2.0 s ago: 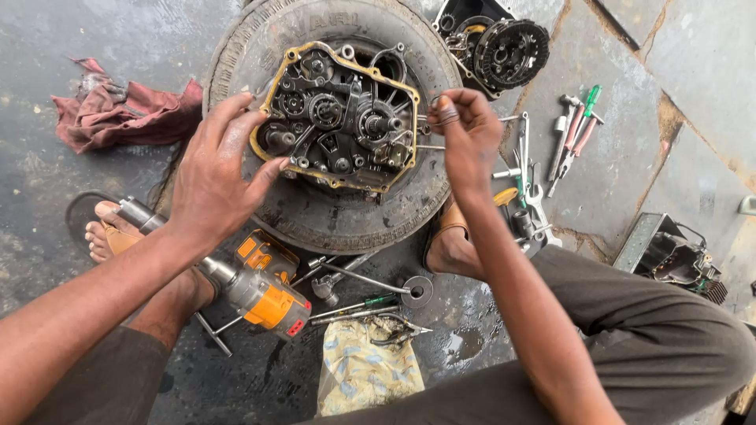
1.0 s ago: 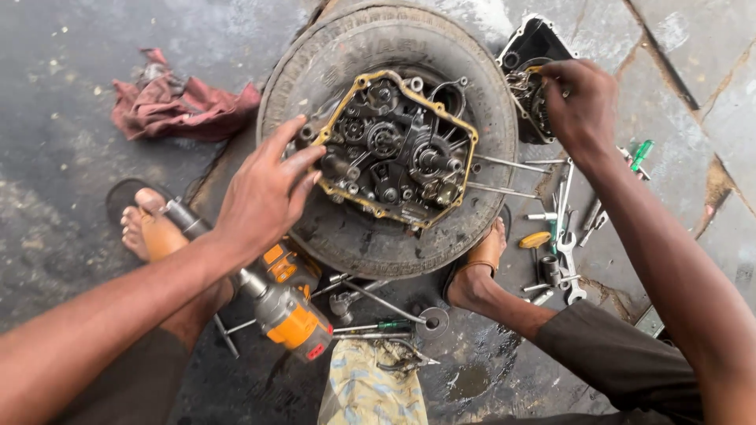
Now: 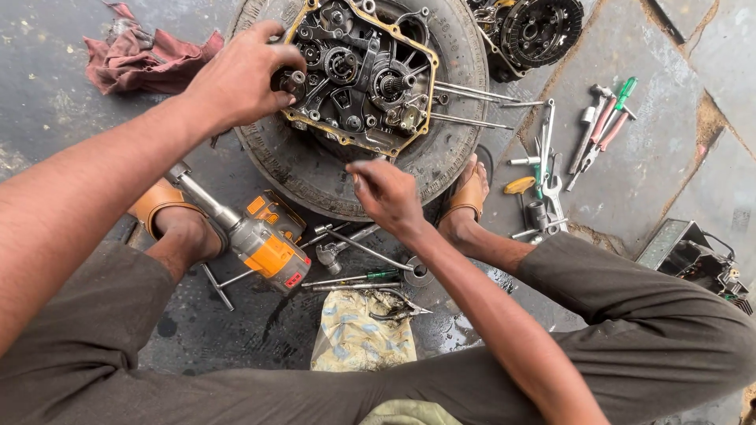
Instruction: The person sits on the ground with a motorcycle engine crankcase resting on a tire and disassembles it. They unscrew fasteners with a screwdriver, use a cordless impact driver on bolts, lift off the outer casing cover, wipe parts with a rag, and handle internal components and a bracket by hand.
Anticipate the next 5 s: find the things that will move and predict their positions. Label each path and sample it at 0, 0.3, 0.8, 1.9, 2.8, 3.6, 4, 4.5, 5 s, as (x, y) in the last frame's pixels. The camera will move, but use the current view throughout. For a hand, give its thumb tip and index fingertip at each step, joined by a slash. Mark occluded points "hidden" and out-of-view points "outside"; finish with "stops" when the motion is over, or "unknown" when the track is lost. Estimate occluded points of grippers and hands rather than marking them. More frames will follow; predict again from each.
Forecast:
green-handled screwdriver: (365, 276) (365, 276) (365, 276) (356, 281) (352, 151) (342, 173) (344, 179) (372, 149) (370, 149)
left hand: (291, 102)/(297, 68) (271, 134)/(305, 74) (274, 124)/(312, 70) (279, 121)/(304, 61) (300, 114)/(297, 30) stops
right hand: (358, 176)/(353, 169) (376, 245)/(375, 241) (395, 264)/(393, 253) (378, 289)/(378, 278) (380, 167)/(366, 141) (352, 200)/(355, 173) (354, 194)/(359, 168) (378, 166)/(384, 157) (379, 164)/(395, 183)

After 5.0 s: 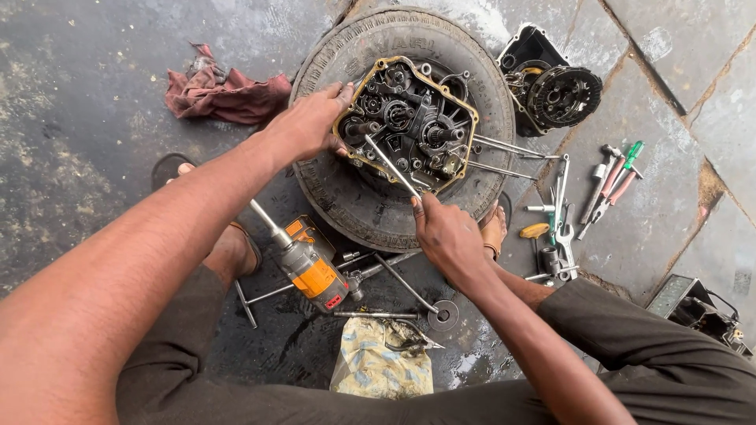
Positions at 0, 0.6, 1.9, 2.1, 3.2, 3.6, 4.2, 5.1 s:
green-handled screwdriver: (410, 189) (401, 191) (400, 193) (396, 196) (387, 203) (389, 207) (382, 283) (382, 283)
left hand: (344, 155)/(350, 78) (344, 153)/(351, 76) (345, 152)/(353, 78) (344, 150)/(353, 77) (348, 155)/(357, 80) (352, 150)/(361, 88) (349, 124)/(361, 116) (351, 130)/(355, 116)
right hand: (415, 201)/(427, 220) (403, 202)/(413, 219) (406, 202)/(414, 220) (399, 201)/(407, 221) (396, 213)/(390, 230) (396, 221)/(396, 237) (396, 202)/(391, 189) (375, 143)/(379, 126)

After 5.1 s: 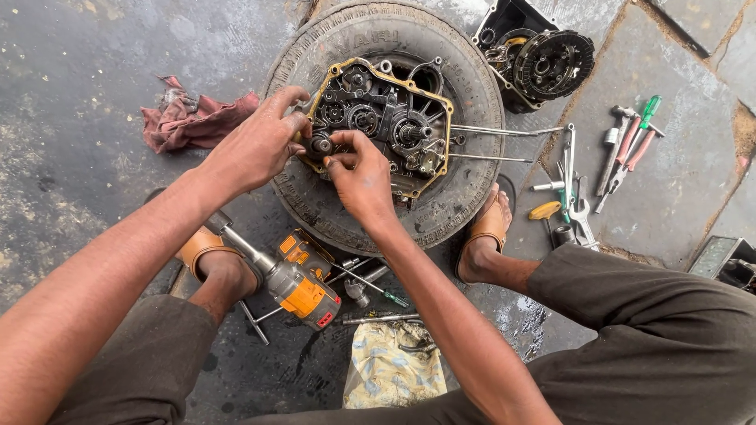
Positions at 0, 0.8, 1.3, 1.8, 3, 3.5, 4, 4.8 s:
small black ratchet gear: (323, 144) (323, 139) (347, 122) (424, 154) (481, 79) (518, 21) (510, 7) hidden
left hand: (300, 150)/(301, 135) (306, 146)/(308, 130) (332, 128)/(329, 106) (390, 288)/(363, 253) (383, 344)/(379, 318) unknown
right hand: (330, 158)/(333, 140) (340, 136)/(321, 127) (354, 112)/(337, 117) (437, 183)/(411, 143) (493, 88)/(477, 56) (522, 23)/(519, 6) (513, 6)/outside (423, 139)/(407, 120)

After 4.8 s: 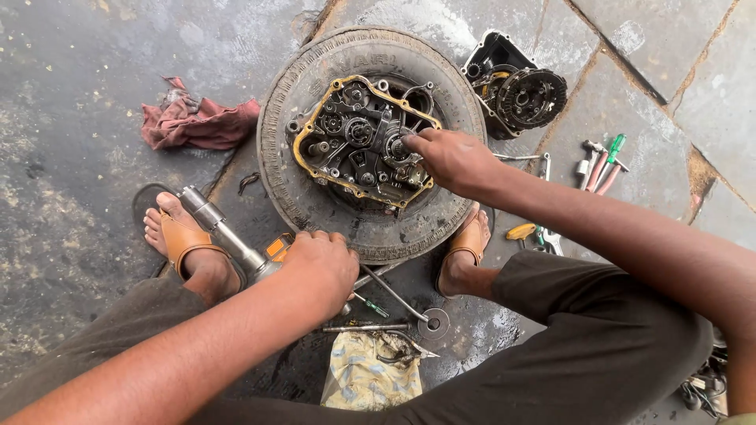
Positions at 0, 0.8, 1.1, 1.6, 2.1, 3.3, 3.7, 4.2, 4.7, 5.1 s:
red rag: (197, 120) (197, 120) (197, 120) (197, 120) (197, 120) (197, 120) (197, 120) (220, 119) (211, 134) (336, 211)
left hand: (341, 302)/(339, 263) (350, 309)/(346, 267) (350, 308)/(344, 266) (347, 306)/(343, 265) (347, 305)/(342, 266) (339, 305)/(334, 265) (280, 261)/(265, 227) (208, 123)/(201, 104) (213, 106)/(219, 103) (339, 269)/(324, 248)
right hand: (420, 159)/(407, 141) (418, 152)/(413, 142) (424, 155)/(406, 144) (419, 153)/(403, 146) (415, 148)/(411, 145) (362, 267)/(379, 254) (349, 342)/(374, 329) (374, 376)/(371, 350) (330, 265)/(314, 229) (359, 207)/(349, 196)

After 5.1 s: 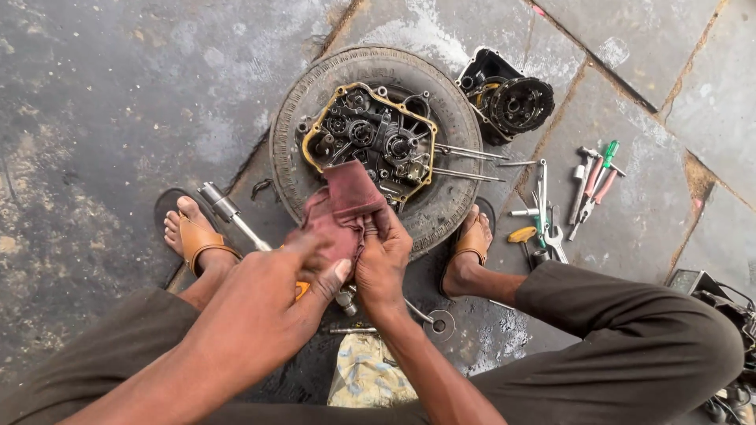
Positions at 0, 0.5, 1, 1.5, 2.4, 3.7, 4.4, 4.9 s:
engine crankcase with yellow gasket: (371, 142) (371, 142) (371, 142) (371, 142) (362, 153) (359, 174) (367, 178) (365, 188)
red rag: (340, 216) (243, 147) (219, 173) (223, 161) (192, 163) stops
left hand: (341, 270)/(328, 251) (255, 135)/(274, 127) (254, 125)/(223, 111) (263, 142)/(226, 106) (334, 80)/(329, 104) (325, 121)/(323, 121) (303, 132)/(315, 131) (321, 126)/(322, 139)
right hand: (363, 212)/(353, 203) (286, 209)/(236, 178) (386, 98)/(226, 106) (467, 162)/(461, 136) (446, 194)/(437, 157) (435, 247)/(446, 210) (406, 268)/(436, 237) (382, 279)/(421, 259)

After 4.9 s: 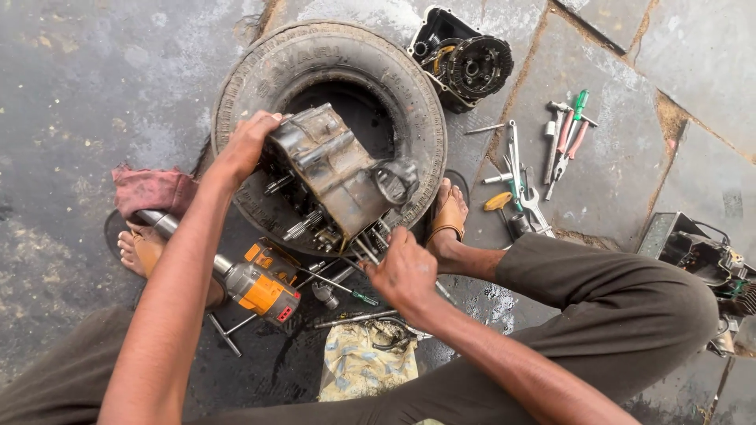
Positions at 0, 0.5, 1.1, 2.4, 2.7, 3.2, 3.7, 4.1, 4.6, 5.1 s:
engine crankcase with yellow gasket: (331, 177) (321, 195) (326, 177) (339, 184) (342, 181) (328, 193) (337, 181) (310, 196) (316, 186) (323, 184)
left hand: (276, 118)/(282, 130) (260, 135)/(275, 133) (262, 126)/(274, 126) (260, 85)/(286, 102) (253, 90)/(275, 94) (224, 111)/(254, 112) (290, 110)/(245, 120) (260, 151)/(216, 135) (282, 146)/(224, 133) (279, 141)/(230, 127)
right hand: (362, 265)/(400, 240) (336, 325)/(353, 292) (322, 333)/(353, 282) (318, 295)/(336, 304) (314, 307)/(341, 314) (333, 335)/(368, 278) (330, 319)/(367, 262) (316, 334)/(357, 271) (316, 331)/(360, 268) (320, 323)/(362, 263)

